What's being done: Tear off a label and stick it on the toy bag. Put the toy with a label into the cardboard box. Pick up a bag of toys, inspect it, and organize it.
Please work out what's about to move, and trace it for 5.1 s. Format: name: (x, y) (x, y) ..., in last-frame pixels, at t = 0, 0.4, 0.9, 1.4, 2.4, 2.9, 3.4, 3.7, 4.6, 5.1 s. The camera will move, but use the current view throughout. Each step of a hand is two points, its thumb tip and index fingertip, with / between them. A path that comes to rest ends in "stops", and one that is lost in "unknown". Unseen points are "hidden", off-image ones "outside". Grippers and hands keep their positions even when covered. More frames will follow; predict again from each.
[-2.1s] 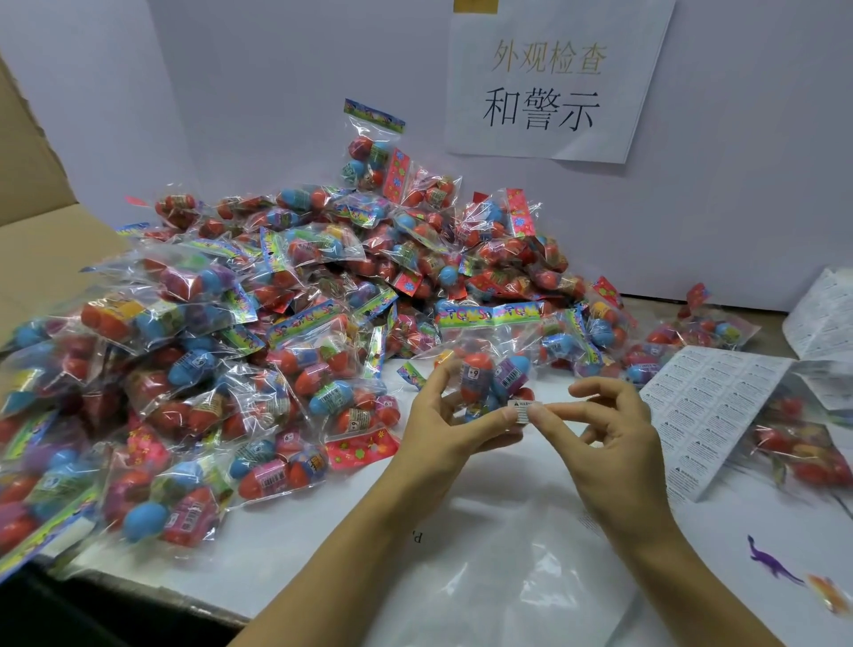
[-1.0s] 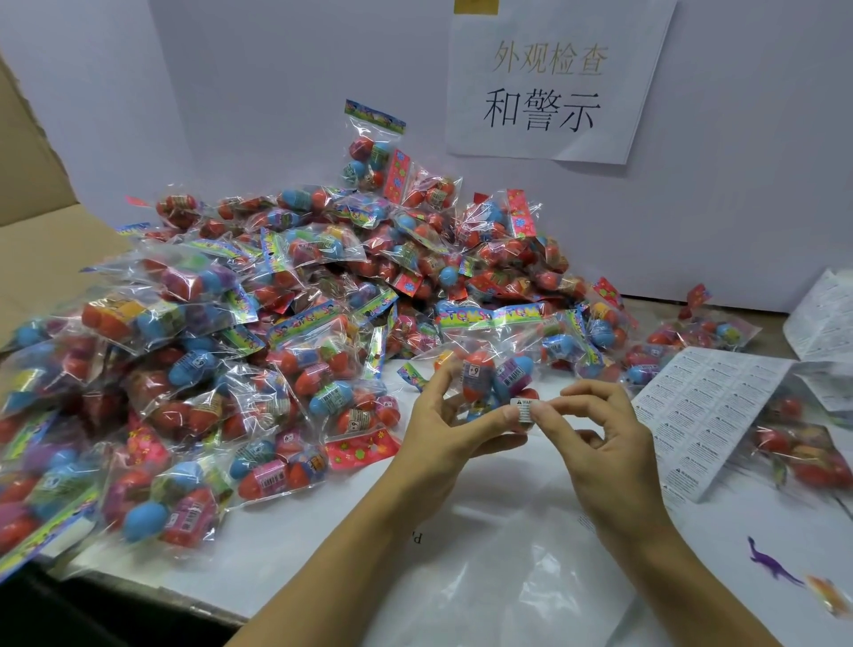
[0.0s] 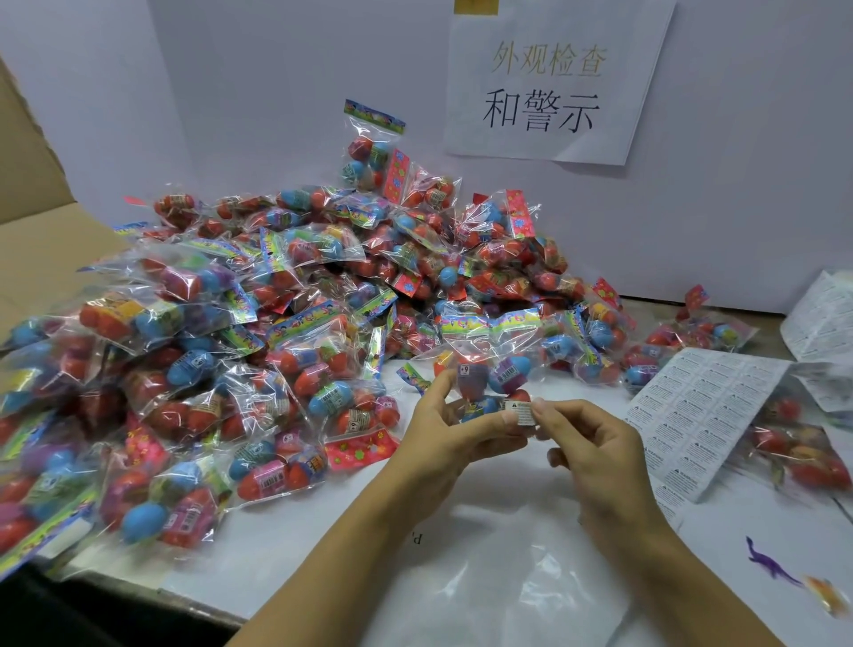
clear bag of red and blue toy eggs: (489, 375) (489, 373) (484, 373) (487, 373) (618, 510) hidden hidden hidden hidden hidden
clear bag of red toy eggs: (439, 363) (439, 363) (439, 363) (439, 363) (439, 363) (439, 363) (439, 363) (439, 363) (507, 426) (510, 437)
small white label: (522, 414) (517, 410) (518, 410) (521, 412) (665, 563) hidden hidden hidden hidden hidden
left hand: (520, 417)/(501, 369) (516, 418)/(498, 370) (507, 402)/(490, 367) (516, 415)/(497, 370) (598, 513)/(591, 474) unknown
right hand: (539, 401)/(529, 403) (534, 406)/(525, 406) (523, 416)/(524, 403) (540, 410)/(529, 405) (652, 539)/(647, 515) unknown

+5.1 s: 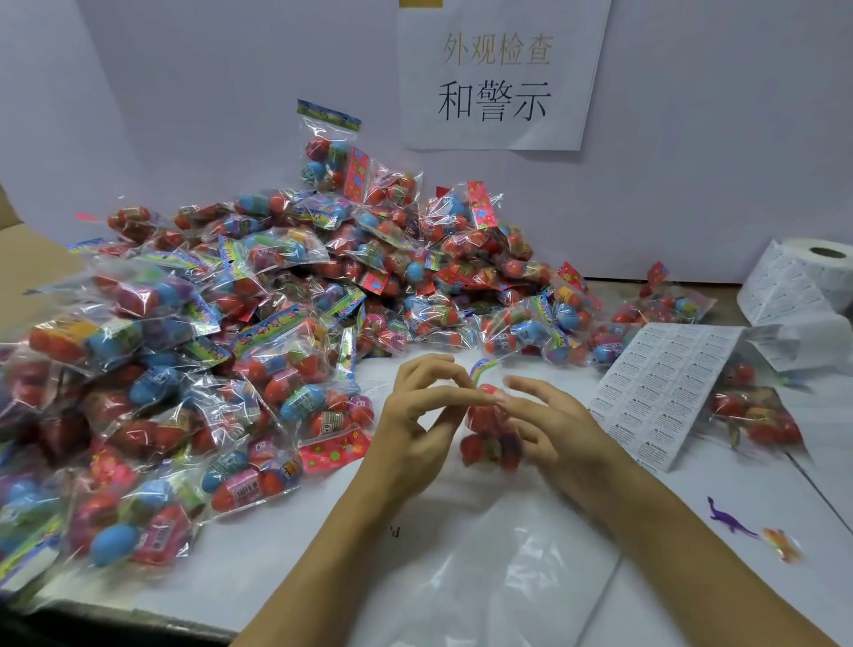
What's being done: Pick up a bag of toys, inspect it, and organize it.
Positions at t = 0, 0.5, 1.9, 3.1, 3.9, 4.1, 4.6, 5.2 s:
clear bag of red toy eggs: (489, 424) (489, 423) (489, 405) (495, 375) (433, 383) (435, 380) (448, 391) (477, 479)
left hand: (464, 397)/(491, 391) (484, 393)/(489, 407) (491, 403)/(486, 393) (480, 408)/(483, 368) (432, 390)/(447, 367) (430, 390)/(444, 370) (446, 368)/(458, 370) (504, 410)/(501, 433)
right hand: (492, 397)/(496, 377) (500, 398)/(499, 385) (522, 365)/(501, 379) (510, 386)/(517, 380) (493, 400)/(485, 387) (497, 398)/(478, 383) (497, 397)/(483, 398) (493, 407)/(484, 403)

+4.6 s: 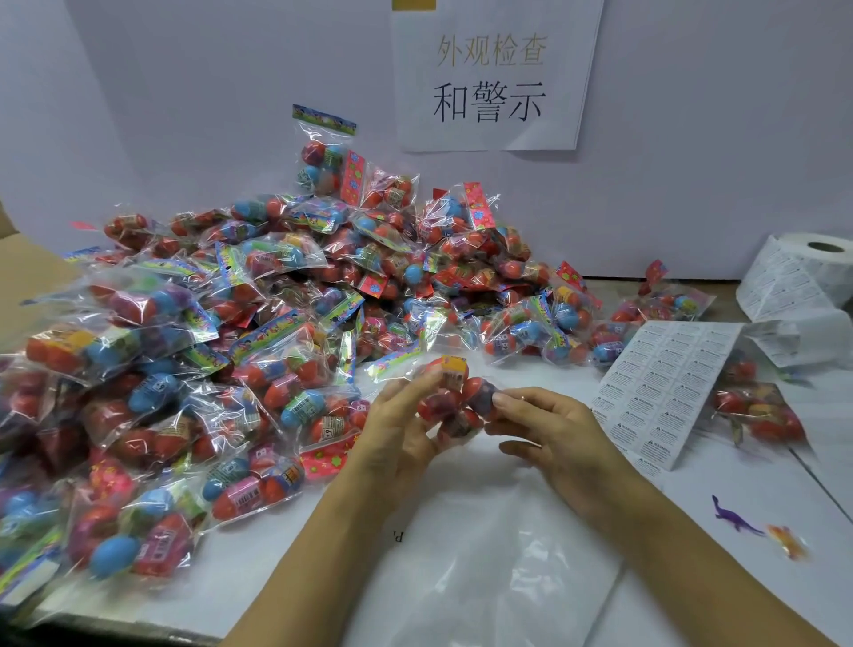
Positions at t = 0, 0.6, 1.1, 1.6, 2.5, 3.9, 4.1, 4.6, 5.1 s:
clear bag of red toy eggs: (449, 394) (480, 482) (487, 444) (487, 445) (471, 449) (450, 396) (458, 387) (467, 379) (491, 373)
left hand: (447, 371)/(458, 372) (506, 412)/(502, 435) (476, 397)/(480, 400) (475, 394)/(484, 399) (461, 394)/(469, 398) (433, 374)/(424, 364) (430, 356)/(431, 363) (491, 446)/(420, 352) (491, 427)/(477, 360)
right hand: (498, 399)/(484, 400) (494, 409)/(486, 405) (502, 384)/(486, 405) (498, 390)/(495, 413) (503, 401)/(497, 410) (482, 420)/(484, 418) (486, 428)/(482, 421) (495, 426)/(488, 418) (490, 396)/(498, 378)

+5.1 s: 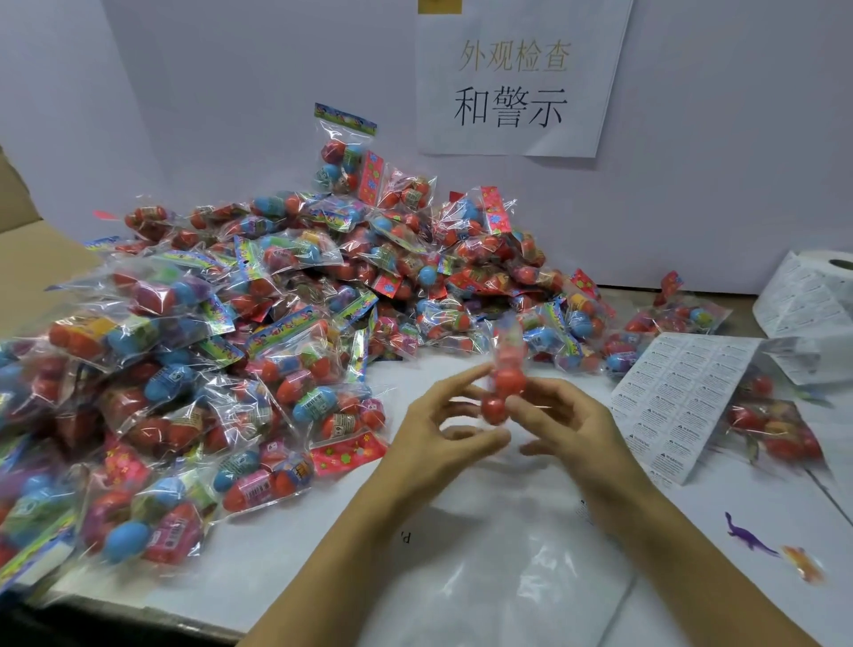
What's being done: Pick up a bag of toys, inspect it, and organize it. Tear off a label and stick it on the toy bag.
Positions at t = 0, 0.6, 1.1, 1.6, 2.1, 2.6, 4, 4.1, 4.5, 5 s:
clear bag of red toy eggs: (505, 378) (503, 377) (500, 372) (496, 376) (485, 421) (496, 433) (482, 407) stops
long white strip of labels: (676, 407) (676, 407) (676, 407) (676, 407) (676, 407) (676, 407) (683, 395) (679, 390) (583, 428) (605, 391)
left hand: (503, 432)/(491, 364) (499, 431)/(491, 431) (473, 420)/(490, 416) (505, 411)/(485, 382) (494, 409)/(494, 398) (485, 395)/(497, 401) (582, 539)/(525, 485) (576, 531)/(530, 486) (500, 452)/(491, 431) (507, 461)/(500, 407)
right hand: (504, 400)/(512, 383) (500, 423)/(503, 380) (530, 414)/(513, 388) (513, 425)/(503, 372) (517, 394)/(500, 392) (517, 396)/(504, 396) (589, 353)/(572, 369) (591, 353)/(573, 367) (594, 353)/(583, 383) (508, 453)/(530, 453)

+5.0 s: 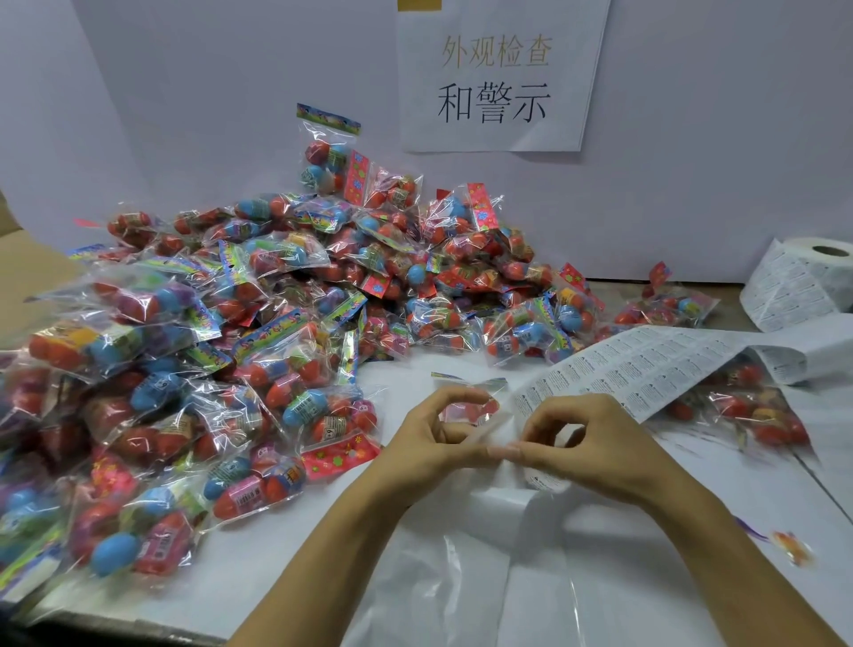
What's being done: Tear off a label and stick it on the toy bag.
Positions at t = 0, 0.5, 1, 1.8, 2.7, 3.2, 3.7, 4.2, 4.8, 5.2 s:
clear bag of red toy eggs: (469, 406) (469, 406) (469, 406) (469, 406) (464, 409) (491, 423) (507, 413) (459, 376) (465, 380) (466, 382)
small white label: hidden hidden hidden hidden (547, 346) (539, 353) (566, 347) (546, 355) (491, 416) (493, 416)
long white strip of labels: (593, 384) (618, 395) (626, 382) (660, 395) stops
left hand: (499, 458)/(491, 403) (499, 476)/(491, 443) (504, 478)/(499, 455) (499, 413)/(517, 433) (467, 406)/(448, 408) (476, 414)/(471, 392) (505, 435)/(496, 413) (464, 386)/(470, 380) (468, 398)/(478, 382) (488, 413)/(479, 383)
right hand: (498, 449)/(520, 448) (507, 475)/(524, 479) (542, 447)/(556, 464) (500, 425)/(509, 375) (506, 401)/(534, 349) (507, 402)/(533, 356) (521, 388)/(560, 352) (553, 367)/(545, 370) (499, 416)/(503, 429) (499, 418)/(504, 432)

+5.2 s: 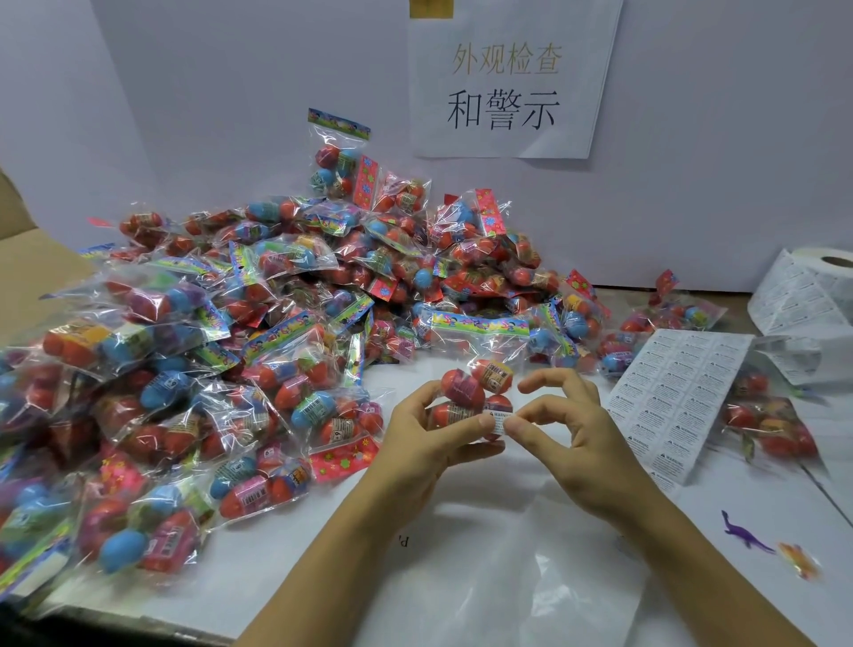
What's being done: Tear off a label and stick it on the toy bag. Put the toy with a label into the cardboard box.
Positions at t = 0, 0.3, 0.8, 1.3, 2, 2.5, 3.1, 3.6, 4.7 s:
clear bag of red toy eggs: (473, 387) (469, 382) (457, 375) (466, 379) (465, 380) (469, 382) (486, 392) (500, 416) outside
small white label: (498, 422) (496, 418) (487, 407) (493, 415) (493, 412) (495, 418) (504, 432) (513, 463) outside
left hand: (494, 418)/(485, 388) (490, 413)/(481, 384) (483, 406)/(470, 378) (492, 413)/(480, 381) (489, 412)/(480, 383) (496, 415)/(484, 384) (494, 408)/(495, 394) (487, 403)/(495, 409) unknown
right hand: (505, 424)/(510, 437) (502, 420)/(505, 429) (510, 411)/(510, 410) (510, 411)/(514, 413) (502, 412)/(504, 409) (509, 406)/(505, 412) (521, 391)/(514, 395) (514, 399)/(509, 398) (805, 645)/(794, 616)

